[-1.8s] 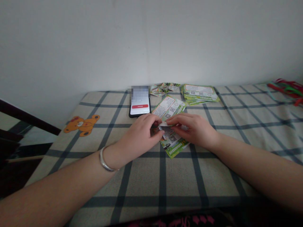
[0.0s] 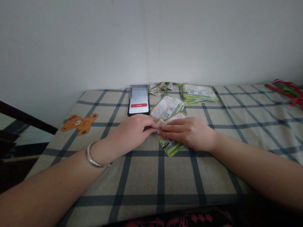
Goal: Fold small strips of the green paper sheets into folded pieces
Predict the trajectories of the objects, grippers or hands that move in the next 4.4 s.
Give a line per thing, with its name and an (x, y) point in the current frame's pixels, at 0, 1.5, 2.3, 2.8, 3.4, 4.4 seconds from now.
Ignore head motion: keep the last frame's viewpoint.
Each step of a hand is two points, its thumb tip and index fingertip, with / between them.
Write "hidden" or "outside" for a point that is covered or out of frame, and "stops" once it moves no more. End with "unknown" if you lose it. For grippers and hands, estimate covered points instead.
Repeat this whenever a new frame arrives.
left hand: (155, 129)/(157, 130) (153, 131)/(159, 130) (158, 131)/(161, 124) (157, 132)/(161, 124) unknown
right hand: (171, 137)/(159, 135) (170, 137)/(161, 136) (169, 135)/(163, 132) (169, 134)/(163, 132) (170, 133)/(163, 132) (172, 131)/(172, 129)

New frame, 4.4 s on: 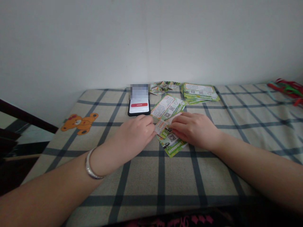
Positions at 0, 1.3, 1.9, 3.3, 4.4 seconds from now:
left hand: (154, 131)/(150, 134) (157, 130)/(153, 132) (157, 133)/(152, 135) (159, 129)/(154, 131) (160, 138)/(156, 138)
right hand: (173, 131)/(173, 129) (173, 131)/(174, 132) (172, 130)/(176, 133) (168, 129)/(169, 131) (168, 136)/(165, 136)

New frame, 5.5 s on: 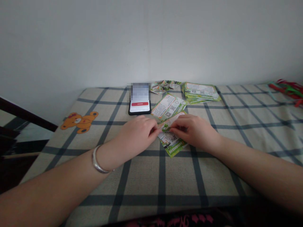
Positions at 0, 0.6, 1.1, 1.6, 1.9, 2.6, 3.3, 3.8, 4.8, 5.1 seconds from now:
left hand: (159, 130)/(153, 133) (159, 129)/(152, 134) (158, 130)/(154, 132) (160, 135)/(161, 133) (159, 132)/(160, 131) (158, 132)/(160, 133) (155, 133)/(157, 133) (155, 134)/(157, 134) (152, 134)/(155, 135) (151, 135)/(155, 135)
right hand: (172, 129)/(173, 132) (171, 129)/(170, 126) (170, 132)/(169, 132) (171, 132)/(170, 133) (170, 131)/(169, 132) (170, 131)/(169, 133) (173, 133)/(168, 134) (175, 135)/(171, 135) (182, 136)/(174, 136) (183, 135)/(174, 136)

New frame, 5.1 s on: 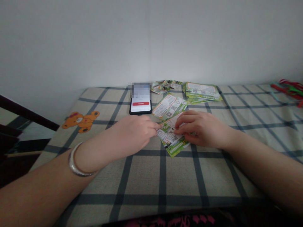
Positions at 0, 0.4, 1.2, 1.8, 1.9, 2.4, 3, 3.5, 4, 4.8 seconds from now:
left hand: (152, 135)/(156, 136) (149, 133)/(156, 137) (158, 135)/(163, 133) (155, 135)/(158, 136) (155, 135)/(157, 137) (152, 133)/(157, 135) (159, 132)/(167, 123) (159, 136)/(164, 125) (161, 139)/(161, 130) (162, 127)/(158, 127)
right hand: (184, 135)/(175, 137) (186, 135)/(176, 137) (177, 137)/(168, 133) (181, 135)/(175, 135) (182, 135)/(176, 136) (184, 134)/(178, 136) (180, 132)/(177, 132) (178, 132)/(176, 131) (179, 132)/(175, 132) (181, 130)/(178, 131)

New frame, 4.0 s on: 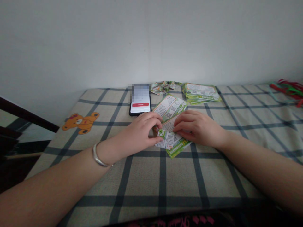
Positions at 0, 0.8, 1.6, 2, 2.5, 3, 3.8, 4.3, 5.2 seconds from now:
small folded printed paper strip: (166, 136) (168, 129) (168, 134) (169, 134) (169, 134) (169, 132) (168, 131) (169, 129) (167, 128)
left hand: (161, 139)/(160, 131) (162, 129)/(158, 128) (163, 139)/(164, 140) (160, 136)/(165, 138) (160, 135)/(164, 137) (165, 139)/(164, 135) (161, 136)/(161, 134) (162, 134)/(161, 134) (161, 130)/(158, 134)
right hand: (178, 133)/(174, 133) (180, 131)/(177, 132) (180, 137)/(173, 135) (180, 137)/(171, 133) (180, 138)/(173, 132) (175, 139)/(172, 128) (176, 137)/(175, 133) (177, 134)/(177, 136) (178, 129)/(173, 128)

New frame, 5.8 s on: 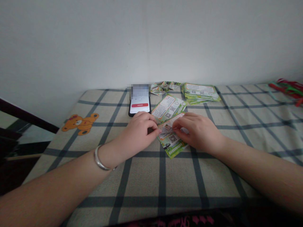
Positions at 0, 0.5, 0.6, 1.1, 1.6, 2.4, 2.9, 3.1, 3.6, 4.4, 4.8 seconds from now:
left hand: (160, 130)/(157, 134) (162, 131)/(159, 133) (163, 134)/(161, 136) (162, 135)/(161, 133) (163, 135)/(164, 133) (164, 135)/(165, 134) (165, 135)/(168, 134) (166, 136)/(168, 135) (166, 138)/(169, 135) (166, 137)/(168, 137) (163, 138)/(165, 138)
right hand: (176, 130)/(176, 130) (175, 132)/(176, 135) (176, 132)/(177, 135) (177, 130)/(175, 130) (175, 134)/(173, 132) (174, 134)/(175, 135) (174, 133)/(172, 134) (173, 133)/(171, 132) (173, 132)/(171, 133) (173, 131)/(173, 132) (176, 138)/(171, 137)

